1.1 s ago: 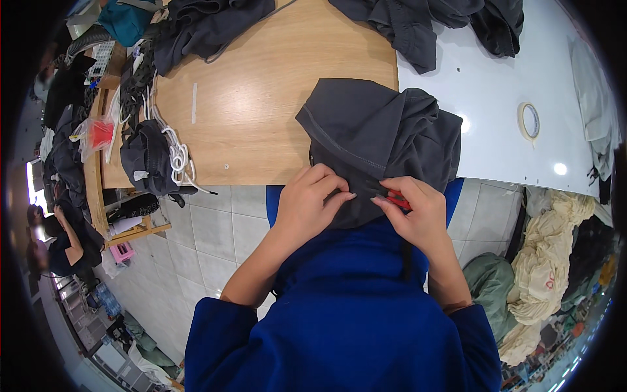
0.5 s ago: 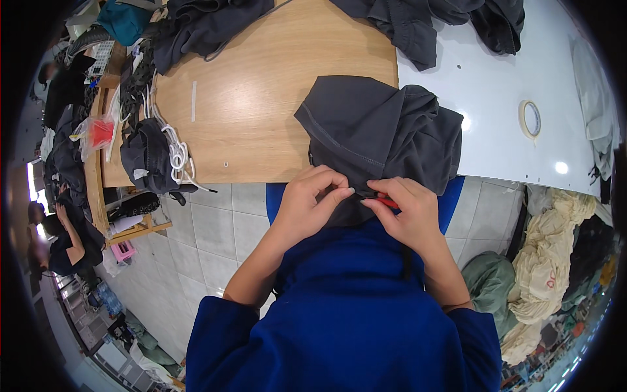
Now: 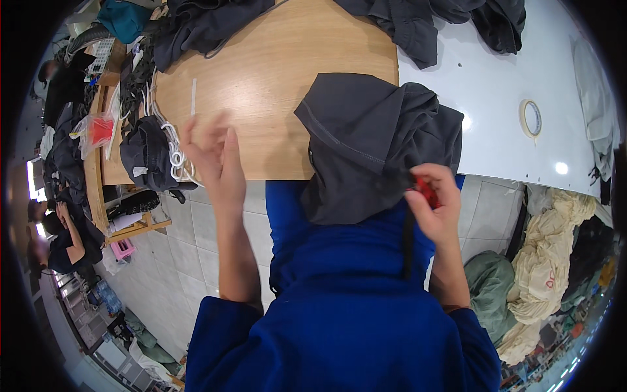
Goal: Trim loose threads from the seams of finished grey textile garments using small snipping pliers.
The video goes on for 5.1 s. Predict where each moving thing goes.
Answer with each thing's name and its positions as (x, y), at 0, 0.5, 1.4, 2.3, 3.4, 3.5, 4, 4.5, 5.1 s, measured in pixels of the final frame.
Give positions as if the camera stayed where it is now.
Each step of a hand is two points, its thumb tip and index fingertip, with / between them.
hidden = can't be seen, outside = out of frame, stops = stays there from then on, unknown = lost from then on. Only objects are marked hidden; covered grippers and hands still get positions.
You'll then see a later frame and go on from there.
dark grey shorts: (377, 145) (356, 149) (368, 101) (371, 109) (371, 102) (371, 102) (369, 126) (329, 153) (333, 154)
red thread snips: (424, 189) (479, 157) (463, 141) (393, 140) (425, 159) (425, 161) (439, 165) (420, 161) (420, 154)
left hand: (246, 136)/(242, 124) (260, 133)/(278, 134) (325, 147)/(325, 126) (311, 155)/(303, 125) (261, 149)/(270, 122) (261, 149)/(271, 124) (280, 155)/(301, 125) (257, 209)/(268, 124) (250, 204)/(261, 124)
right hand: (403, 194)/(419, 166) (454, 148)/(454, 138) (450, 126)/(445, 119) (365, 144)/(388, 149) (432, 132)/(431, 130) (431, 135)/(434, 140) (409, 149)/(422, 147) (393, 154)/(395, 144) (402, 170)/(400, 173)

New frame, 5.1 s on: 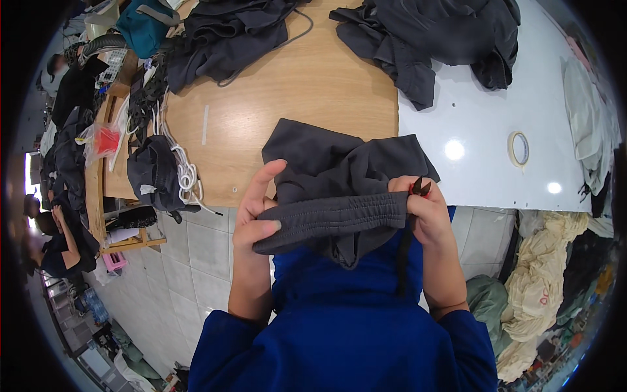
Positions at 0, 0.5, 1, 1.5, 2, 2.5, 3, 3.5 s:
dark grey shorts: (343, 191) (369, 178) (386, 174) (386, 174) (352, 173) (333, 189) (336, 189) (345, 179)
red thread snips: (418, 191) (429, 190) (461, 167) (464, 156) stops
left hand: (268, 233)/(279, 160) (361, 203)/(367, 150) (370, 171)/(380, 137) (376, 186)/(386, 148) (372, 209)/(392, 155) (350, 184)/(352, 158) (330, 157)/(328, 132) (153, 97)/(137, 100)
right hand: (401, 205)/(400, 208) (407, 202)/(407, 205) (445, 172)/(442, 158) (423, 177)/(422, 151) (393, 202)/(385, 188) (354, 178)/(354, 154) (348, 149)/(349, 139) (353, 135)/(358, 127)

